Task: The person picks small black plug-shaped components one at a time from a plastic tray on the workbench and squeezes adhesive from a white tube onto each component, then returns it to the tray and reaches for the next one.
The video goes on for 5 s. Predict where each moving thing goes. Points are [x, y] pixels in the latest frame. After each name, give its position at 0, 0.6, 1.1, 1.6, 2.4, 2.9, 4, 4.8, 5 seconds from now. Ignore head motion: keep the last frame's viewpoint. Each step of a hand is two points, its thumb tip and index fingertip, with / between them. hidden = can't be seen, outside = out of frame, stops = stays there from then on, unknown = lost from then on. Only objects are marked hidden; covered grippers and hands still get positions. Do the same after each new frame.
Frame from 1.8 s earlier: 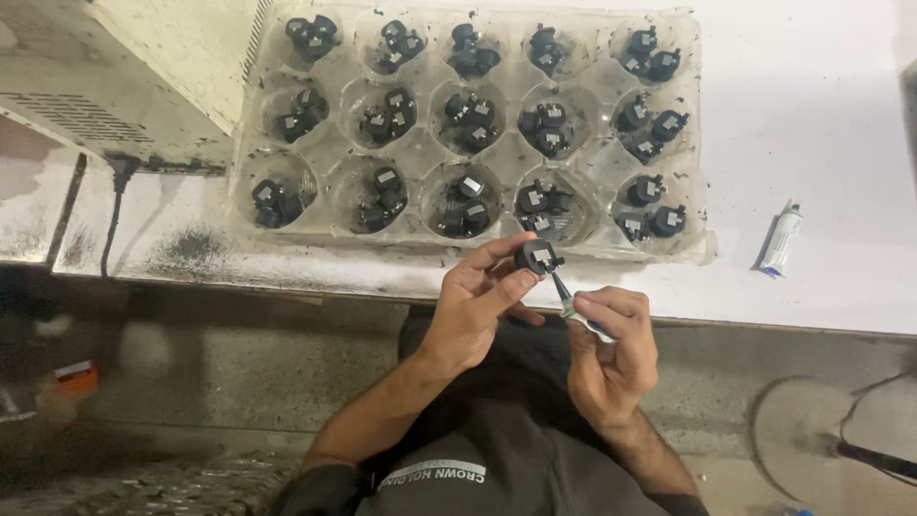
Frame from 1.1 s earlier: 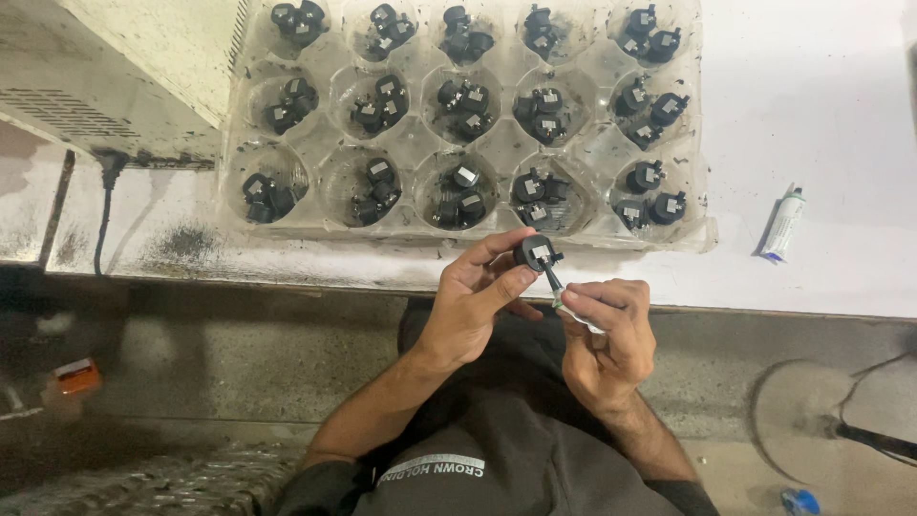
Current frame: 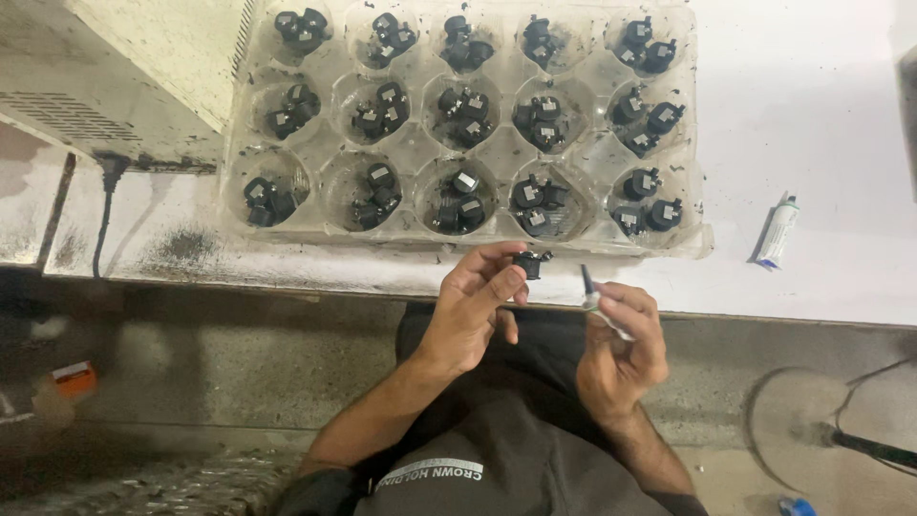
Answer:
white adhesive tube with dark nozzle: [603, 312] [627, 309] [606, 325] [613, 337] [573, 327] [586, 303] [591, 306] [604, 335] [646, 328]
black plug-shaped component: [527, 264] [530, 269] [529, 275] [527, 276] [525, 272] [533, 272] [537, 271] [538, 275] [542, 250]
left hand: [514, 276]/[520, 251] [523, 283]/[528, 264] [519, 290]/[527, 275] [512, 297]/[526, 294] [508, 292]/[513, 281] [524, 278]/[527, 265] [535, 283]/[534, 269] [542, 293]/[548, 284] [569, 272]/[570, 256]
right hand: [590, 310]/[605, 300] [627, 319]/[627, 294] [601, 331]/[607, 310] [608, 346]/[615, 321] [568, 329]/[565, 312] [574, 302]/[575, 285] [579, 306]/[580, 288] [598, 336]/[598, 317] [641, 332]/[640, 310]

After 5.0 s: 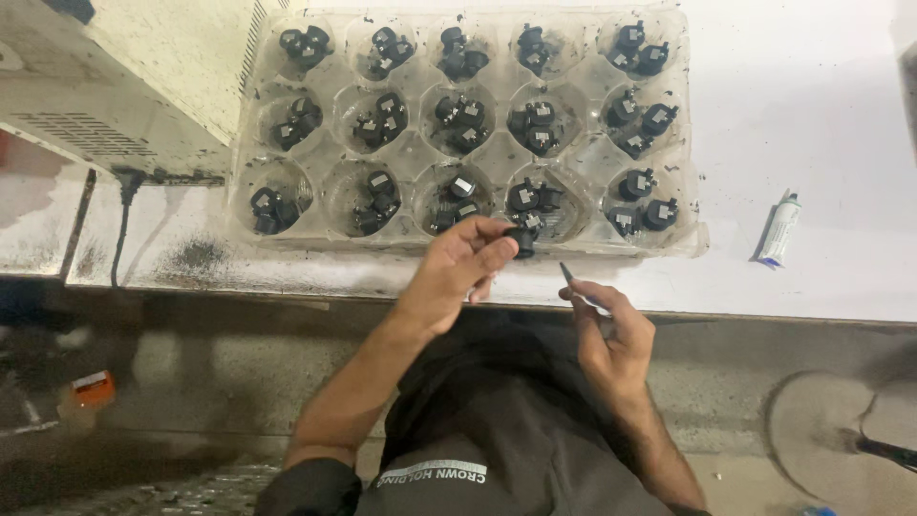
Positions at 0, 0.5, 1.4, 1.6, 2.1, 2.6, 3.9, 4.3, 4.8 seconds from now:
white adhesive tube with dark nozzle: [585, 295] [674, 290] [684, 319] [709, 335] [776, 363] [850, 370] [515, 406] [508, 410] [511, 419]
black plug-shaped component: [519, 241] [565, 10] [555, 43] stops
black plug-shaped component: [530, 40] hidden hidden hidden hidden [630, 140] [492, 296] [490, 297] [495, 309]
left hand: [507, 244]/[513, 232] [592, 1]/outside [524, 3]/outside [532, 7]/outside [539, 13]/outside [646, 125]/[667, 118] [436, 346]/[459, 287] [433, 348]/[455, 291] [439, 361]/[460, 304]
right hand: [581, 299]/[578, 279] [667, 295]/[673, 269] [681, 325]/[688, 298] [710, 342]/[718, 313] [765, 370]/[783, 337] [837, 374]/[862, 343] [503, 393]/[504, 383] [494, 391]/[493, 388] [501, 405]/[501, 403]

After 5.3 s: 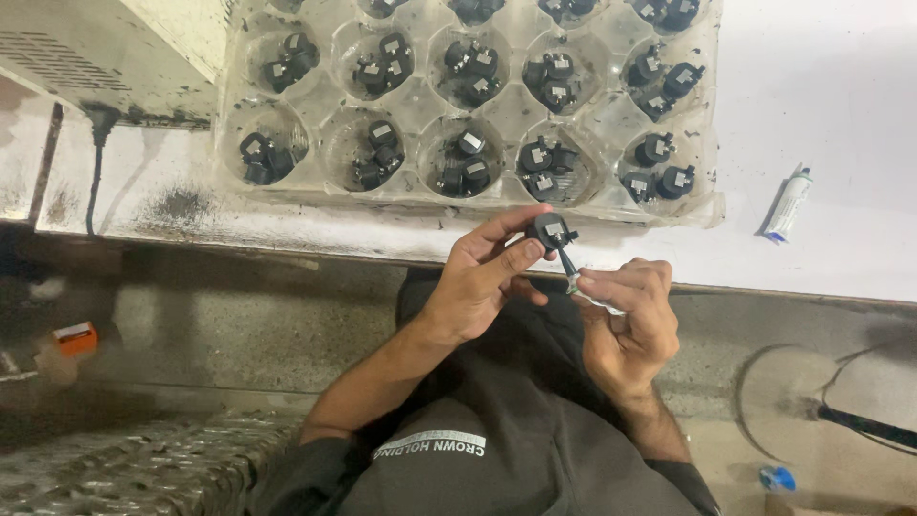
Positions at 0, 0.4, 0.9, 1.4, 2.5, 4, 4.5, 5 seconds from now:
white adhesive tube with dark nozzle: [589, 294] [591, 292] [605, 279] [596, 285] [594, 285] [622, 273] [689, 276] [688, 263]
black plug-shaped component: [550, 229] [549, 247] [545, 243] [551, 246] [549, 248] [532, 190] outside outside
left hand: [533, 248]/[547, 210] [528, 253]/[540, 236] [528, 249]/[532, 242] [531, 252]/[536, 242] [533, 255]/[536, 245] [534, 193]/[533, 182] outside outside
right hand: [575, 286]/[586, 282] [582, 288]/[591, 281] [601, 281]/[604, 262] [585, 280]/[588, 269] [584, 277]/[584, 266] [621, 276]/[619, 258] [686, 282]/[687, 257] [684, 267]/[685, 243]

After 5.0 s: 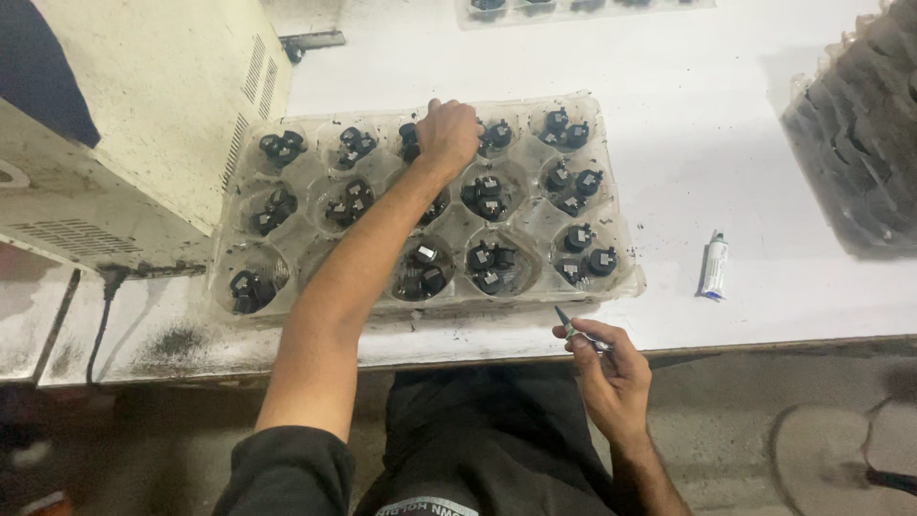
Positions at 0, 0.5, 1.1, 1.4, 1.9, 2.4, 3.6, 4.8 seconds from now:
white adhesive tube with dark nozzle: [582, 337] [576, 336] [581, 335] [582, 322] [608, 311] [579, 342] [517, 306] [491, 332]
black plug-shaped component: [479, 145] [479, 145] [479, 145] [479, 145] [467, 132] [464, 148] [486, 302] [482, 297]
left hand: [482, 131]/[469, 128] [478, 130]/[467, 129] [472, 129]/[460, 132] [486, 135]/[466, 137] [489, 123]/[463, 120] [477, 147]/[454, 144] [450, 309]/[460, 283] [446, 308]/[456, 274]
right hand: [578, 341]/[576, 321] [574, 340]/[568, 322] [580, 340]/[577, 319] [582, 327]/[576, 308] [605, 317]/[603, 296] [578, 347]/[573, 328] [517, 306]/[516, 289] [484, 329]/[489, 323]

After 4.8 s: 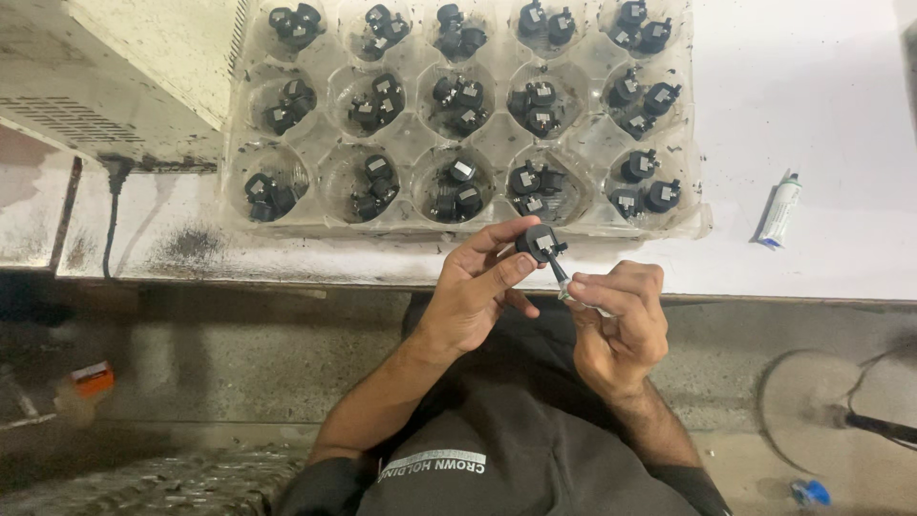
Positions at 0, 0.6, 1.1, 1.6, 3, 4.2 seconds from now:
white adhesive tube with dark nozzle: [576, 295] [573, 302] [607, 295] [592, 299] [585, 294] [620, 280]
black plug-shaped component: [539, 242] [539, 244] [537, 259] [542, 263] [541, 263] [548, 157]
left hand: [524, 262]/[535, 222] [520, 261]/[534, 225] [520, 264]/[520, 257] [525, 266]/[534, 255] [530, 272]/[530, 257] [536, 171]/[536, 154]
right hand: [565, 289]/[577, 286] [562, 296]/[571, 295] [604, 298]/[615, 281] [589, 299]/[587, 283] [579, 294]/[576, 282] [617, 286]/[615, 270]

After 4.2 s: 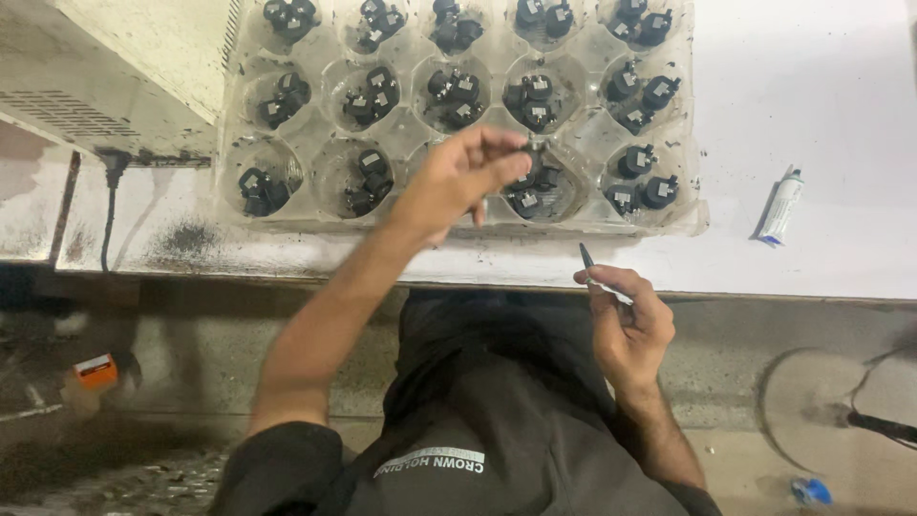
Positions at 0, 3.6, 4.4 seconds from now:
white adhesive tube with dark nozzle: [600, 281] [607, 276] [634, 282]
black plug-shaped component: [527, 155] [518, 40] [518, 40]
left hand: [514, 169]/[517, 152] [42, 382]/[58, 286] [551, 103]/[542, 66]
right hand: [598, 286]/[595, 271] [605, 284]/[608, 265] [631, 292]/[636, 270]

